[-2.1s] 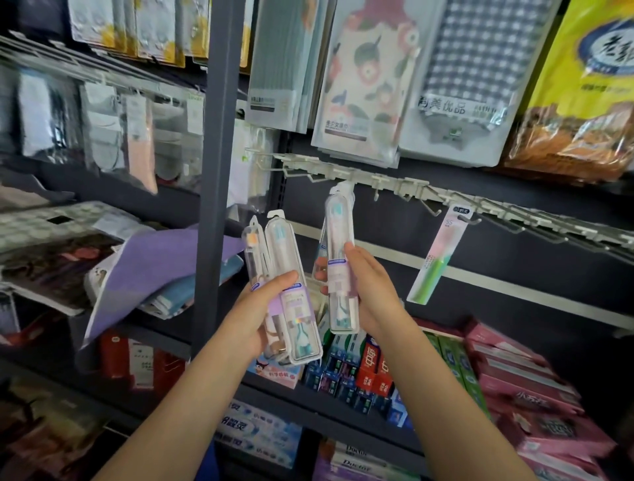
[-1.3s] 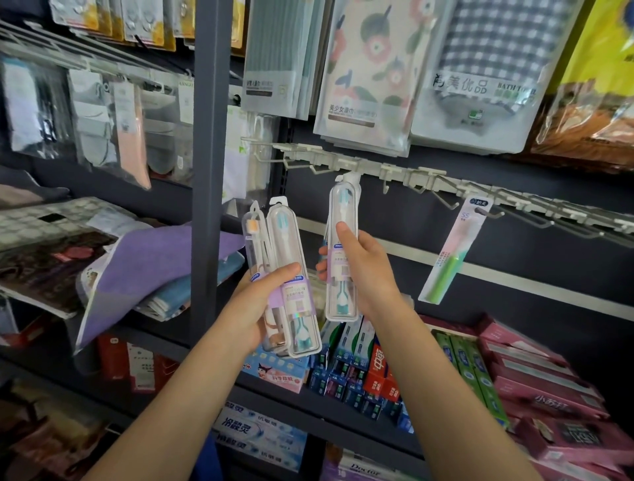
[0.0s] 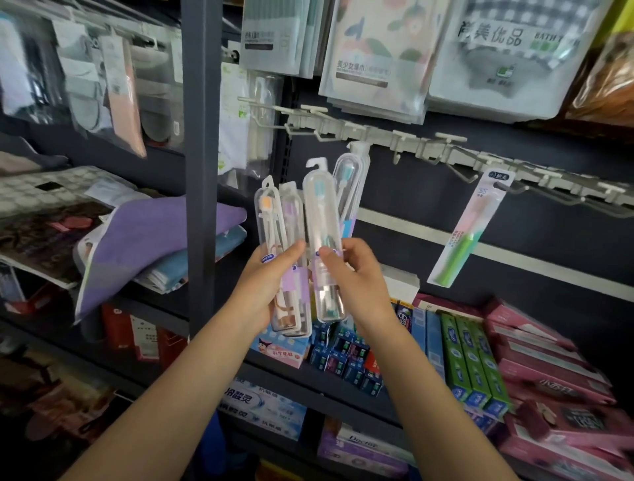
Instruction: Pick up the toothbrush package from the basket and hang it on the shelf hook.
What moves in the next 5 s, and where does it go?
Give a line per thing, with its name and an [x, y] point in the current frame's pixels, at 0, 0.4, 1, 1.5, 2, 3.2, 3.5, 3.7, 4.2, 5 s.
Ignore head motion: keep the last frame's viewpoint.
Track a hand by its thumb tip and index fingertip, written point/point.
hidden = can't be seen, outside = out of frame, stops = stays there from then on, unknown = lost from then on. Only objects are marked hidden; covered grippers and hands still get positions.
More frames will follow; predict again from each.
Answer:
teal toothbrush in clear case: [324, 243] [345, 224] [341, 203] [341, 203] hidden hidden hidden hidden hidden hidden
purple toothbrush in clear case: [296, 256] [293, 259] [295, 261] [320, 277] [337, 221] [339, 211] [340, 207] [344, 194] hidden hidden
orange toothbrush in clear case: [276, 256] [270, 255] [273, 256] [299, 244] [284, 245] [300, 250] [296, 249] [308, 235] [329, 222] [337, 213]
left hand: [304, 244]/[300, 234] [298, 242]/[293, 230] [294, 247]/[291, 233] [318, 239]/[321, 227] [306, 234]/[304, 227] [326, 244]/[313, 238] [317, 238]/[308, 237] [314, 213]/[318, 221] [336, 191]/[344, 204] [322, 241]/[320, 231]
right hand: [321, 246]/[324, 251] [340, 223]/[344, 227] [321, 258]/[320, 270] [317, 249]/[309, 255] [345, 183]/[339, 207] [343, 203]/[341, 224] [341, 223]/[355, 226] [331, 237]/[328, 240] [338, 214]/[334, 223] [341, 229]/[342, 241]

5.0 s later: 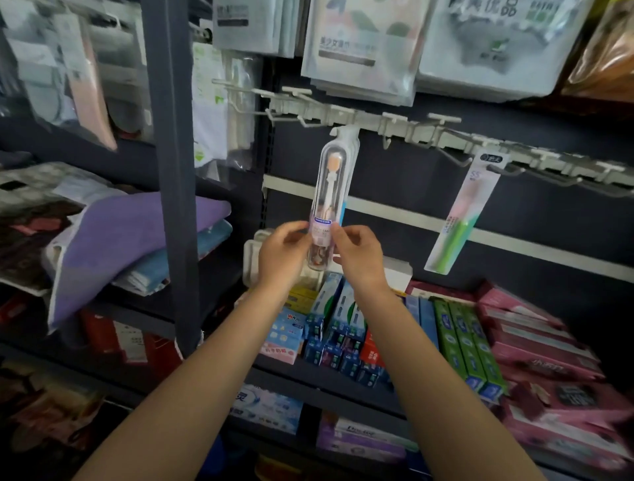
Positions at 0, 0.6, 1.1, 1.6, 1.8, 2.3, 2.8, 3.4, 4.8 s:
left hand: [311, 233]/[309, 223] outside outside outside outside outside outside outside outside
right hand: [331, 220]/[332, 232] outside outside outside outside outside outside outside outside

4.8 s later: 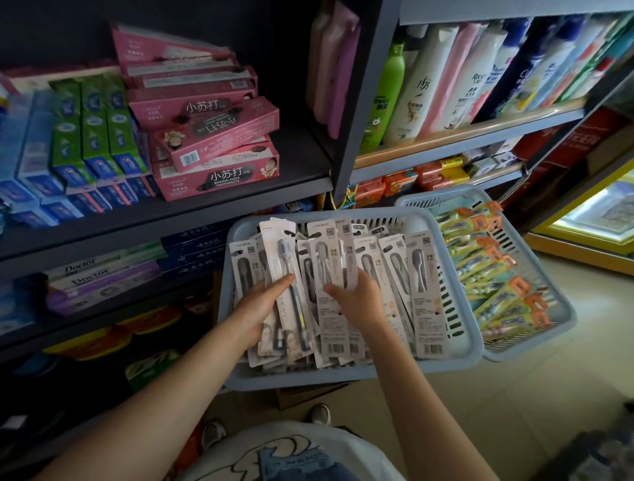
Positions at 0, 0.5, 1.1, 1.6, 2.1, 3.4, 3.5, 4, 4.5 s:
brown toothbrush on pale card: [349, 278] [352, 249] outside hidden hidden hidden hidden hidden hidden
dark toothbrush on pale card: [329, 288] [323, 247] [103, 167] outside outside hidden hidden hidden hidden
blue toothbrush on pale card: [288, 290] [286, 264] [120, 207] outside outside outside outside outside outside
left hand: [297, 269]/[288, 267] [294, 240]/[292, 241] [162, 205]/[150, 175] outside outside outside outside outside outside
right hand: [325, 284]/[332, 275] [320, 238]/[323, 231] [140, 159]/[131, 145] outside outside outside outside outside outside

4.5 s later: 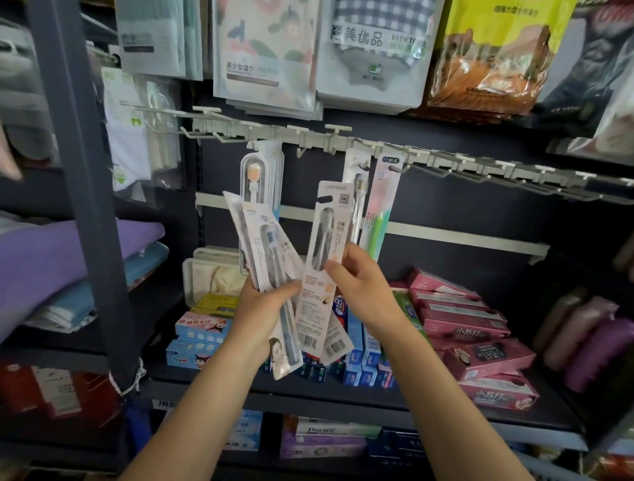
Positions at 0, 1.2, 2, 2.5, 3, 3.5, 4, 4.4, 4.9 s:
dark toothbrush on pale card: [323, 268] [333, 228] [338, 211] [313, 193] stops
grey-green toothbrush on pale card: [295, 273] [294, 304] [299, 303] [291, 292] [311, 271] [294, 260] [300, 220] [300, 222] [289, 196]
blue toothbrush on pale card: [273, 290] [261, 277] [267, 276] [254, 268] [244, 276] [246, 277] [240, 268] [240, 266] [249, 274]
blue toothbrush on pale card: [244, 243] [229, 232] [240, 237] [230, 229] [216, 239] [216, 234] [205, 228] [208, 229] [225, 243]
left hand: [301, 285]/[295, 266] [282, 270]/[270, 249] [290, 274]/[277, 255] [284, 267]/[274, 248] [281, 275]/[273, 263] [285, 275]/[273, 257] [263, 243]/[262, 240] [253, 239]/[260, 244] [270, 256]/[261, 245]
right hand: [322, 259]/[329, 270] [334, 221]/[341, 208] [350, 205]/[348, 199] [311, 238]/[313, 248] [304, 272]/[306, 272] [300, 273]/[302, 251] [303, 228]/[294, 231] [302, 224]/[292, 238] [288, 259]/[289, 267]

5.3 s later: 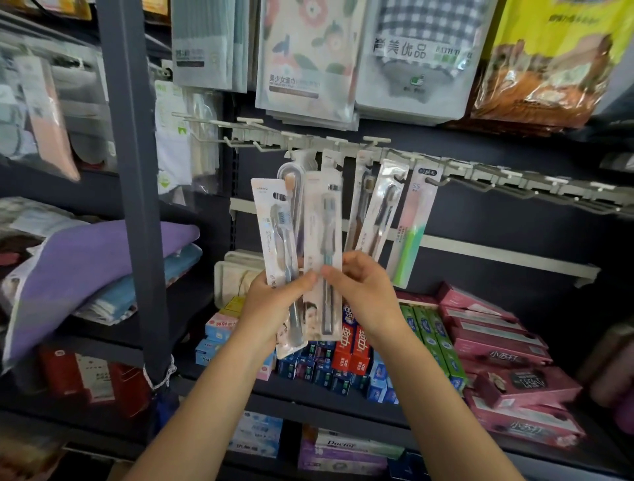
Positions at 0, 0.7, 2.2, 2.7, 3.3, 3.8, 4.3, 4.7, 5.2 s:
blue toothbrush on pale card: [323, 255] [317, 227] [335, 210] [335, 210] [335, 210] [335, 210] [335, 210] hidden hidden
blue toothbrush on pale card: [279, 266] [269, 269] [335, 252] [362, 228] [361, 226] [356, 222] [359, 217] hidden hidden
left hand: [317, 275]/[309, 261] [304, 278]/[299, 264] [346, 245]/[336, 258] [347, 248]/[350, 247] [344, 235]/[350, 240] [334, 270]/[337, 278] [367, 330]/[360, 331] outside outside
right hand: [317, 265]/[324, 264] [316, 230]/[323, 233] [349, 255]/[343, 257] [378, 224]/[376, 226] [380, 218]/[377, 221] [362, 254]/[356, 273] [391, 335]/[391, 350] outside outside

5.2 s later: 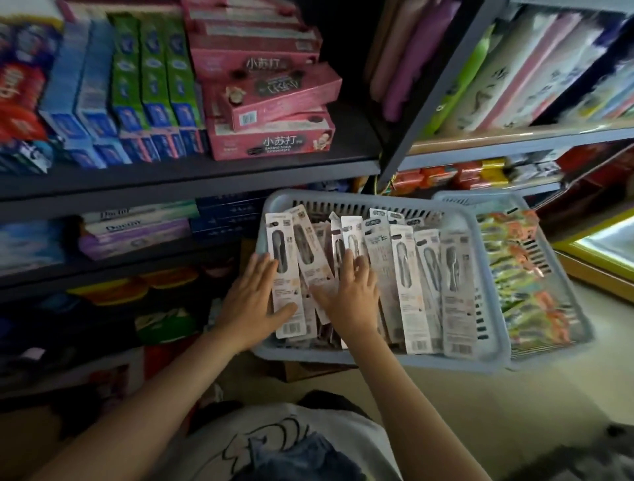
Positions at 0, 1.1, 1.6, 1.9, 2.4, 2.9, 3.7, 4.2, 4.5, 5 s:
toothbrush on white barcode card: [313, 262] [339, 247] [348, 242] [345, 242] [324, 247] [300, 279] [253, 289] [230, 293] stops
blue-grey toothbrush on pale card: hidden hidden [329, 316] [316, 294] [291, 275] [265, 272] [237, 269] [211, 274] stops
grey toothbrush on pale card: hidden hidden [359, 330] [358, 327] [351, 299] [316, 329] [282, 292] [251, 280] stops
left hand: [300, 300]/[271, 254] [298, 288]/[280, 256] [351, 284]/[347, 278] [319, 274]/[322, 278] [304, 266]/[313, 270] [299, 255]/[301, 255] [275, 288]/[279, 272] [249, 285]/[245, 273] [250, 288]/[247, 278] [249, 289]/[249, 276]
right hand: [311, 283]/[354, 249] [338, 272]/[356, 254] [347, 271]/[341, 262] [345, 272]/[348, 263] [337, 275]/[340, 268] [291, 269]/[293, 290] [277, 258]/[278, 269] [304, 269]/[324, 256] [272, 281]/[311, 265] [295, 272]/[302, 270]

